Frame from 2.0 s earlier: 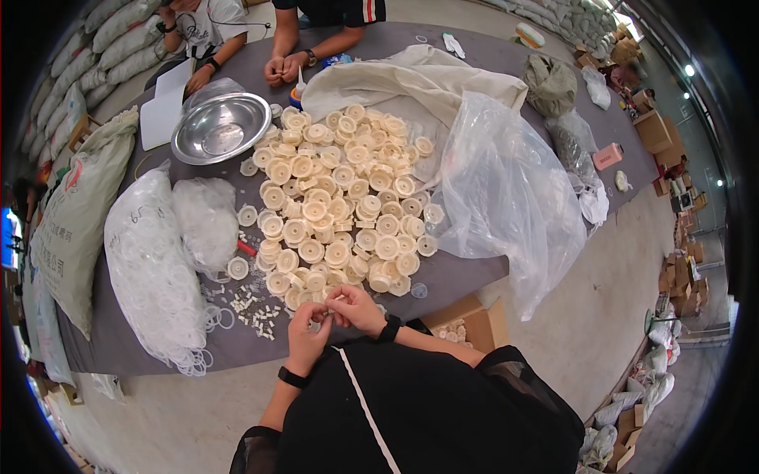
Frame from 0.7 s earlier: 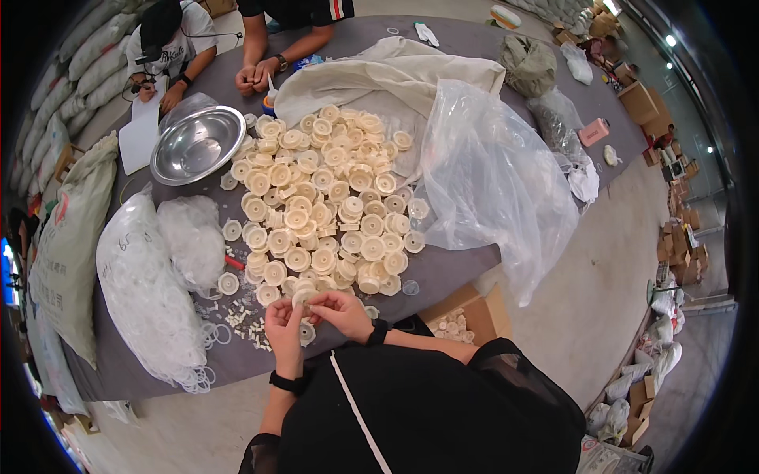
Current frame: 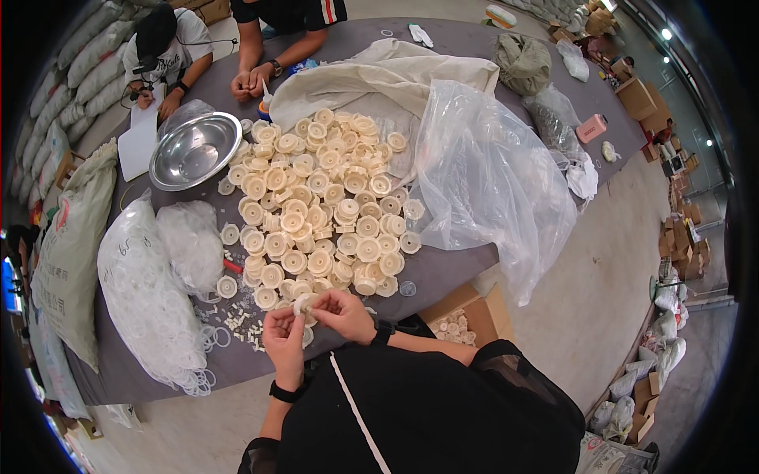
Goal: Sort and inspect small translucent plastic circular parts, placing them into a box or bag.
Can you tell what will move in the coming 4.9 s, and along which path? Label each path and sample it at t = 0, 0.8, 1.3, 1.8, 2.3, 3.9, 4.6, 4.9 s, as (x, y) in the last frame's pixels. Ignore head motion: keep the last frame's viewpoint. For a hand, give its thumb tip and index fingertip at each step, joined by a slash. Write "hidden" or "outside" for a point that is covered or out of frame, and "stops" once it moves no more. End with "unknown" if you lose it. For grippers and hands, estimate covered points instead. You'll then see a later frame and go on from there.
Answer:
cream plastic round cap: (304, 303) (321, 306) (334, 297) (310, 329) (318, 368) (318, 377) (322, 384) (324, 378)
left hand: (300, 316)/(292, 310) (273, 313)/(274, 310) (245, 300)/(242, 301) (299, 314)/(296, 309) (306, 360)/(300, 356) (316, 399)/(308, 366) (323, 386)/(309, 377) (324, 391)/(315, 371)
right hand: (314, 316)/(311, 304) (322, 308)/(318, 300) (335, 294)/(327, 290) (315, 336)/(314, 322) (326, 371)/(321, 361) (329, 375)/(321, 366) (330, 378)/(328, 370) (331, 372)/(329, 365)

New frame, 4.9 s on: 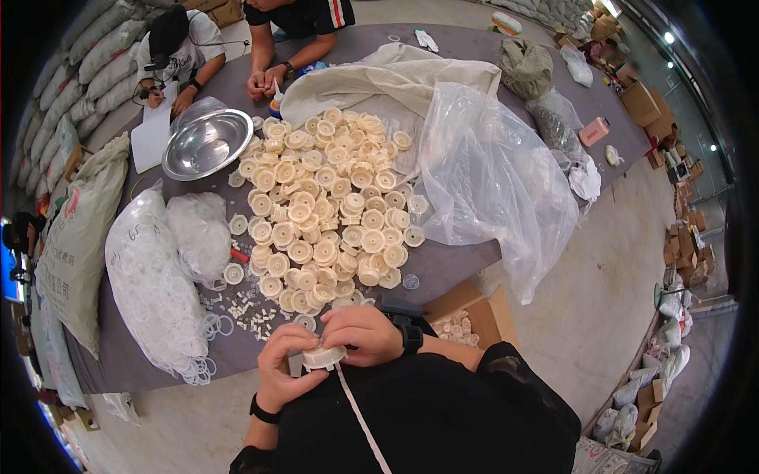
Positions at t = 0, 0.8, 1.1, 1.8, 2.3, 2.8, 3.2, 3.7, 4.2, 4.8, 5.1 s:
cream plastic round cap: (324, 357) (318, 361) (316, 353) (316, 329) (321, 321) (291, 315) (275, 316) (275, 323) (273, 331) (264, 343) (258, 346)
left hand: (324, 370)/(315, 348) (308, 353)/(306, 349) (300, 349)/(304, 343) (271, 306)/(273, 308) (218, 267)/(214, 260) (266, 261)/(263, 253) (221, 308)/(215, 297) (193, 333)/(189, 317) (211, 313)/(201, 303) unknown
right hand: (331, 351)/(329, 342) (327, 357)/(322, 349) (327, 353)/(322, 343) (323, 334)/(316, 322) (327, 324)/(324, 312) (297, 319)/(295, 306) (278, 319)/(279, 308) (279, 325)/(278, 315) (277, 332)/(278, 323) (267, 345)/(267, 336) (262, 350)/(261, 340)

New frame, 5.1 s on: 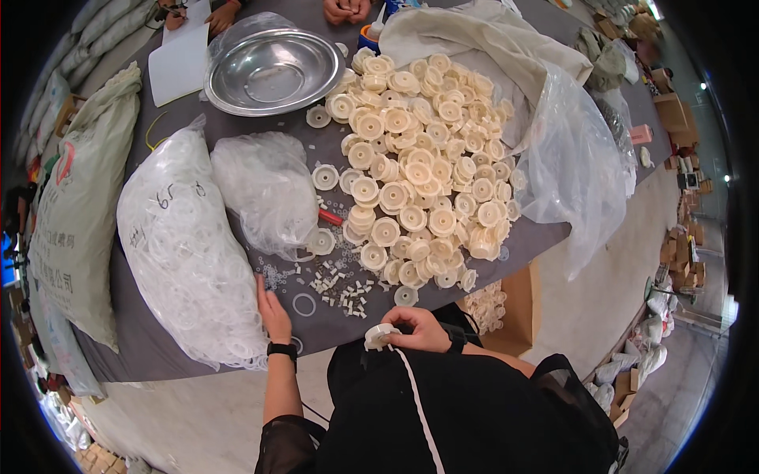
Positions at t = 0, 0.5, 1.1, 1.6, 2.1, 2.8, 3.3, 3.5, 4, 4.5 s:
cream plastic round cap: (379, 337) (372, 339) (370, 337) (368, 340) (370, 341) (380, 337) (387, 337) (392, 334) stops
left hand: (270, 291)/(260, 276) (265, 286)/(269, 268) (272, 283)/(266, 265) (271, 264)/(259, 249) (294, 277)/(278, 261) (305, 303)/(284, 294) (320, 297)/(298, 291) (324, 296)/(300, 288) (313, 280)/(289, 271) (319, 270)/(302, 256)
right hand: (387, 341)/(382, 328) (380, 342)/(375, 329) (376, 342)/(373, 329) (376, 344)/(372, 331) (380, 344)/(374, 331) (389, 341)/(382, 326) (394, 341)/(387, 328) (398, 339)/(391, 325) stops

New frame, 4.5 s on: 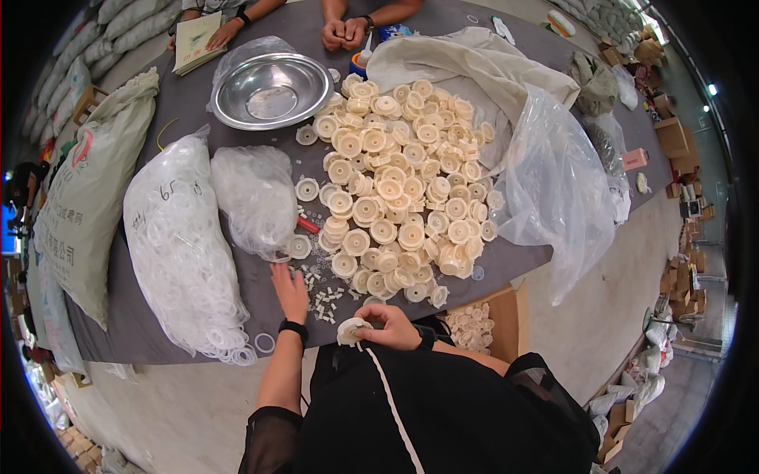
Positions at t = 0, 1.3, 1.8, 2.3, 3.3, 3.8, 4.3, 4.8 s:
cream plastic round cap: (352, 331) (360, 337) (375, 337) (391, 336) (397, 323) (412, 327) (437, 342) (446, 333)
left hand: (298, 274)/(285, 260) (331, 307)/(302, 296) (339, 306)/(309, 295) (343, 305)/(334, 302) (292, 294)/(288, 295) (398, 320)/(398, 314) (422, 337)/(425, 330) (434, 341)/(436, 324)

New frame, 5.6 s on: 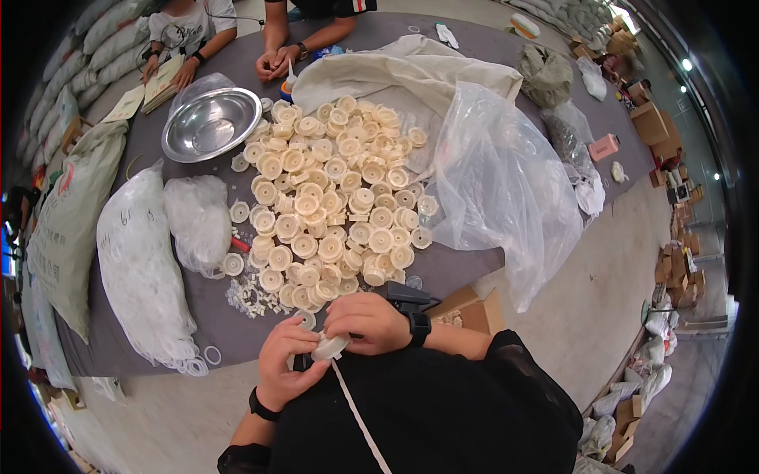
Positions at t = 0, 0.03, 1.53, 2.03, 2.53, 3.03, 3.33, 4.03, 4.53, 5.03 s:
cream plastic round cap: hidden hidden hidden hidden (296, 281) (228, 312) hidden hidden hidden hidden
left hand: (328, 363)/(314, 349) (327, 360)/(313, 347) (374, 271)/(380, 246) (367, 293)/(375, 278) (294, 289)/(290, 274) (222, 300)/(219, 299) (229, 288)/(226, 286) (254, 280)/(250, 277) (264, 295)/(259, 288) (291, 318)/(289, 311)
right hand: (339, 343)/(333, 333) (339, 341)/(332, 330) (388, 293)/(397, 284) (390, 286)/(387, 290) (371, 285)/(365, 291) (350, 291)/(345, 297) (347, 294)/(342, 300) (343, 300)/(337, 305) (325, 306)/(319, 308) (304, 310)/(297, 307)

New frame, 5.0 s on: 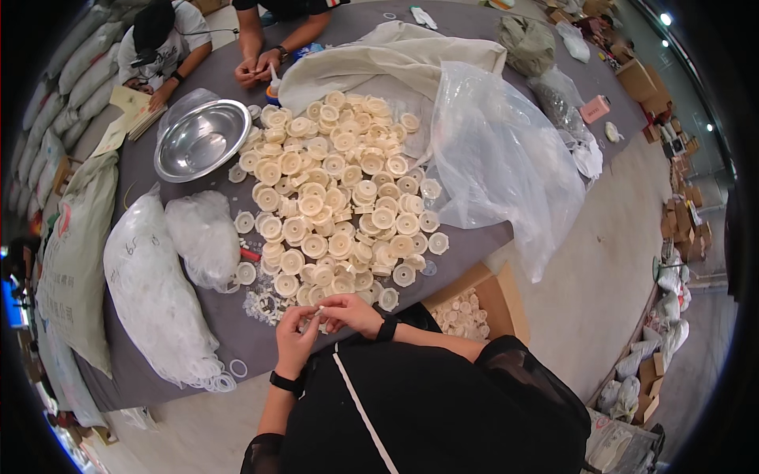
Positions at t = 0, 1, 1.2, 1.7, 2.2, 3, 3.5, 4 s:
cream plastic round cap: hidden hidden hidden hidden hidden hidden (283, 324) (312, 339)
left hand: (312, 319)/(309, 312) (264, 325)/(258, 326) (276, 328)/(269, 326) (290, 315)/(282, 312) (287, 309)/(279, 304) (283, 301)/(278, 300) (278, 305)/(273, 302) (300, 313)/(304, 310)
right hand: (324, 309)/(316, 307) (342, 298)/(338, 298) (341, 299)/(338, 300) (344, 299)/(341, 301) (348, 299)/(344, 300) (349, 299)/(346, 300) (348, 299)/(343, 298) (339, 299)/(331, 297)

